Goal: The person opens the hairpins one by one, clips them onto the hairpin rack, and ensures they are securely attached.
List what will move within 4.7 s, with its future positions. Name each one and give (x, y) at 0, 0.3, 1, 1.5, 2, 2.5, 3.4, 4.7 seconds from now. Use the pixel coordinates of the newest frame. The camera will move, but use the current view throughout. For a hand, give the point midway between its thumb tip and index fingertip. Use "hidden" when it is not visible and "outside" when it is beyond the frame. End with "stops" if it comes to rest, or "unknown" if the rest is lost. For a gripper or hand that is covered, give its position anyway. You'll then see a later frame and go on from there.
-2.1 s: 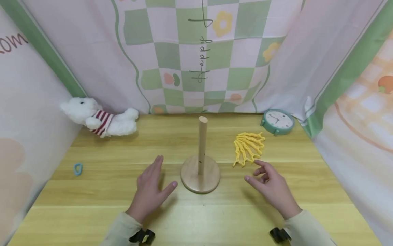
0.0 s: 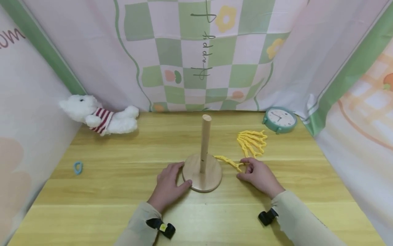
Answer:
yellow hairpin: (229, 162) (229, 162) (225, 165) (221, 167) (213, 163) (210, 161) (206, 158) (207, 159)
right hand: (246, 168) (247, 168) (245, 170) (241, 173) (233, 170) (230, 168) (226, 165) (224, 167)

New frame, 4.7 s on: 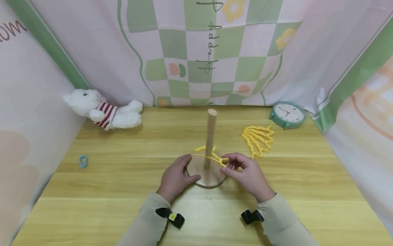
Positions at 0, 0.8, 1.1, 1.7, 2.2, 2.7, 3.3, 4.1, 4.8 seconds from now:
right hand: (230, 164) (231, 158) (231, 156) (233, 151) (234, 158) (230, 168) (230, 165) stops

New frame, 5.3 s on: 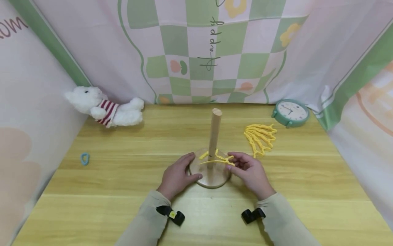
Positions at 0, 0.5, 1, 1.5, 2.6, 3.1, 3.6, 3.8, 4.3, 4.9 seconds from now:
yellow hairpin: (253, 143) (253, 143) (253, 143) (253, 143) (248, 148) (246, 149) (244, 153) (242, 148) (239, 145) (235, 150)
right hand: (235, 160) (238, 160) (248, 155) (260, 151) (265, 154) (260, 157) (261, 158) (260, 154) (261, 149) (258, 154)

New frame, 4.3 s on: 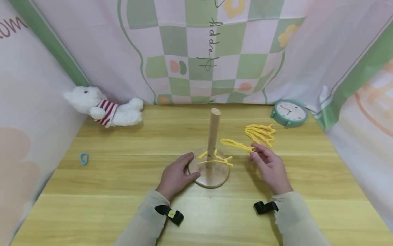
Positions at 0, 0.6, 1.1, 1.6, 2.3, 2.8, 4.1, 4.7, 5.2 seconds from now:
yellow hairpin: (238, 145) (234, 149) (224, 152) (217, 154) stops
right hand: (260, 149) (257, 154) (245, 158) (238, 158) (239, 158) (240, 159) (242, 162) (255, 153) (243, 162)

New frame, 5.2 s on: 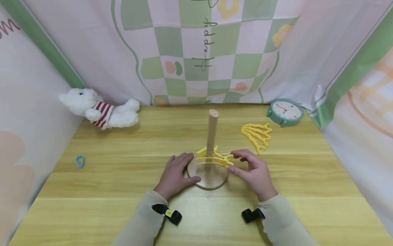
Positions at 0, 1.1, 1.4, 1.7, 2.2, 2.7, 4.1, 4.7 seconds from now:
yellow hairpin: (253, 139) (253, 139) (253, 139) (253, 139) (253, 140) (253, 139) (240, 143) (234, 146)
right hand: (239, 161) (254, 150) (262, 147) (267, 147) (271, 147) (269, 148) (262, 148) (259, 151)

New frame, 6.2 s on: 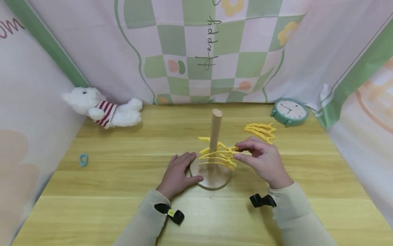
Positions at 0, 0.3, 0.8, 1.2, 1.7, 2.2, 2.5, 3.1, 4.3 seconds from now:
right hand: (244, 152) (243, 152) (240, 153) (241, 153) (242, 154) (241, 155) (243, 153) (260, 138) (281, 134)

